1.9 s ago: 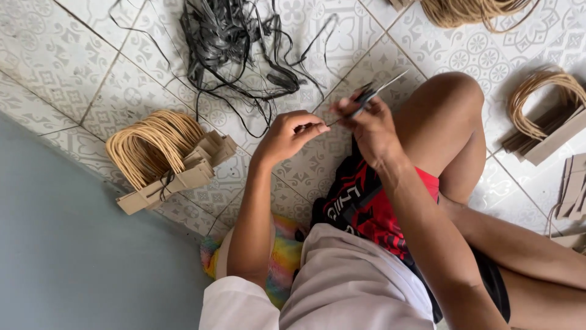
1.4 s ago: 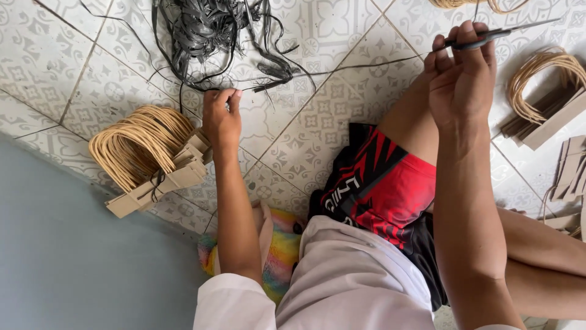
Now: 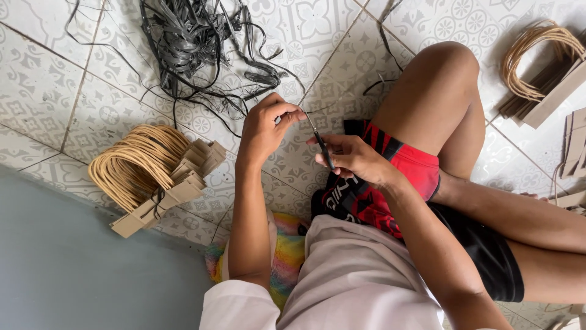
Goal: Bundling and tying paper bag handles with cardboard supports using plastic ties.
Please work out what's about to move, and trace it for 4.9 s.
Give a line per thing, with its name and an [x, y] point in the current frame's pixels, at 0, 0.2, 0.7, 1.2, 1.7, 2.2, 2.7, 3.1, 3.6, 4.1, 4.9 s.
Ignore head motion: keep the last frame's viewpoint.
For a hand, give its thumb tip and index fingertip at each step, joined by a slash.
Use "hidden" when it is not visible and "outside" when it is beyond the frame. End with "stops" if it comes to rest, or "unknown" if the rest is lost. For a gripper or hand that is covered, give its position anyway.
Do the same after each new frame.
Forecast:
scissors with red and black handles: [320, 140] [321, 140] [321, 140] [318, 142] [321, 140] [404, 117] [529, 105] [509, 108] [528, 129] [545, 149] [519, 156]
black plastic tie strip: [305, 113] [308, 113] [305, 117] [341, 94] [330, 98] [298, 89] [156, 61] [221, 44] [454, 92] [559, 206] [441, 118]
thin stack of paper handles with cardboard supports: [545, 78] [545, 78] [545, 78] [545, 78] [545, 78] [545, 78] [545, 78] [533, 92] [523, 90] [515, 88] [515, 88]
left hand: [305, 113]/[300, 113] [310, 116]/[303, 115] [288, 119]/[322, 104] [291, 111]/[334, 110] [306, 126]/[311, 125] [255, 107]/[254, 103] [178, 65]/[177, 63] [242, 63]/[245, 51] [480, 161]/[501, 163] outside [411, 68]/[422, 65]
right hand: [319, 160]/[316, 145] [321, 155]/[314, 144] [331, 158]/[311, 151] [327, 162]/[307, 151] [328, 159]/[311, 152] [388, 147]/[389, 118] [501, 120]/[542, 109] [484, 111]/[520, 108] unknown

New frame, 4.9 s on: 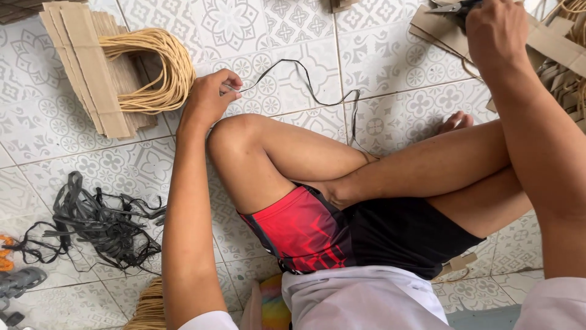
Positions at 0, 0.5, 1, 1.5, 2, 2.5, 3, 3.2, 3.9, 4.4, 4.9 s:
scissors with red and black handles: [461, 8] [444, 20] stops
black plastic tie strip: [311, 92] [294, 94] [299, 92] [314, 104] [311, 95] stops
thick stack of paper handles with cardboard supports: [114, 72] [114, 72] [114, 72] [114, 72] [114, 72] [121, 90] [124, 75] [213, 74] [340, 90] [339, 79] [338, 80]
left hand: [235, 100]/[238, 88] [232, 103]/[226, 99] [206, 113]/[207, 112] [204, 135]/[203, 130] [78, 82]/[61, 63] [105, 81]/[111, 78] [118, 81]/[106, 52] [202, 65]/[181, 23] [332, 94]/[319, 73] [332, 88]/[312, 64] [345, 81]/[305, 67]
right hand: [482, 11]/[482, 15] [354, 99]/[359, 96] [397, 74]/[393, 72] [379, 83]/[375, 73] [130, 74]/[155, 60] [156, 75]/[168, 64] [158, 54]/[184, 32] [255, 48]/[255, 33] [373, 81]/[372, 65] [351, 85]/[356, 87] [336, 80]/[343, 85]

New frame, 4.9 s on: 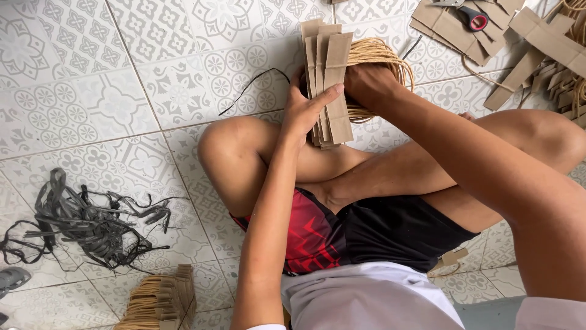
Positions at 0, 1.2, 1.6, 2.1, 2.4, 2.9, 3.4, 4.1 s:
black plastic tie strip: [270, 70] [348, 90] [336, 73] [339, 85] [340, 63] [330, 64] [313, 92] [308, 150]
thick stack of paper handles with cardboard supports: [345, 81] [347, 86] [346, 80] [344, 88] [336, 93] stops
left hand: [352, 81]/[309, 65] [346, 88]/[308, 72] [338, 93]/[310, 66] [321, 90]/[300, 59] [258, 100]/[246, 83] [244, 102]/[248, 98] [266, 127]/[268, 118] [304, 142]/[309, 144]
right hand: [341, 78]/[348, 81] [356, 91]/[358, 81] [337, 103]/[336, 86] [333, 96]/[342, 72] [339, 98]/[348, 73] [341, 96]/[346, 77] [328, 110]/[324, 103] [310, 139]/[299, 133]

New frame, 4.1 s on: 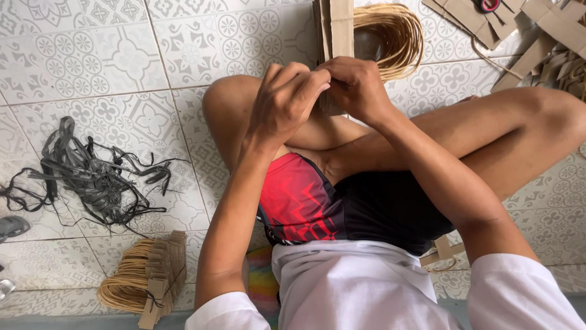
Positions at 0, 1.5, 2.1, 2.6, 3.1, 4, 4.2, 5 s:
black plastic tie strip: [326, 84] [331, 50] [333, 53] [333, 52] [332, 53] [342, 57] stops
left hand: [323, 77]/[328, 75] [331, 48]/[334, 49] [300, 53]/[302, 45] [309, 48]/[306, 58] [302, 56]/[318, 49] [301, 61]/[340, 50] [304, 61]/[339, 54] [293, 59]/[336, 55]
right hand: [327, 84]/[317, 75] [338, 59]/[339, 58] [363, 53]/[363, 52] [364, 48]/[364, 48] [361, 56]/[358, 51] [367, 55]/[363, 43] [349, 66]/[349, 52] [371, 49]/[354, 52]

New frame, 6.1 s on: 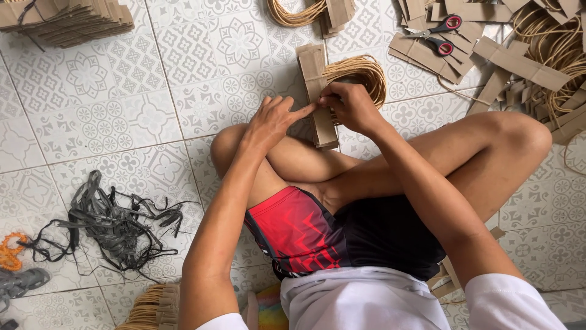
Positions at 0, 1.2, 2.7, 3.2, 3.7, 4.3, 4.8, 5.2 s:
left hand: [285, 111]/[317, 104] [301, 117]/[300, 111] [318, 97]/[316, 93] [306, 101]/[307, 99] [319, 94]/[321, 93] [302, 100]/[307, 87] [312, 98]/[310, 91] [304, 97]/[303, 90]

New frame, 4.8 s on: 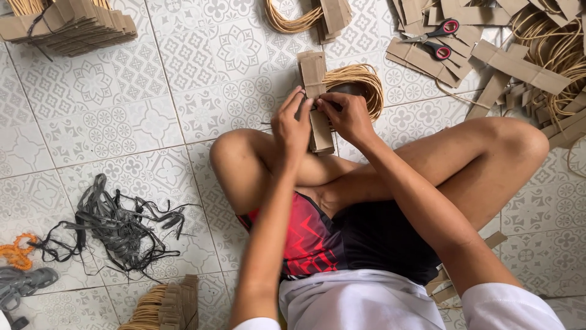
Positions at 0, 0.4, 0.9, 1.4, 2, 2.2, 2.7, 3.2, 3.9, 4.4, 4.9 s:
black plastic tie strip: [313, 105] [312, 109] [321, 100] [308, 108] [306, 108] [308, 107] [315, 100] [323, 97] [317, 100] [316, 103] [313, 102]
left hand: [307, 103]/[305, 95] [300, 102]/[298, 94] [314, 107]/[318, 91] [296, 99]/[287, 96] [287, 109]/[289, 111] [282, 105]/[289, 104] [311, 98]/[311, 85] [317, 110]/[326, 95] [312, 103]/[315, 100] [312, 104]/[314, 106] [310, 105]/[311, 106]

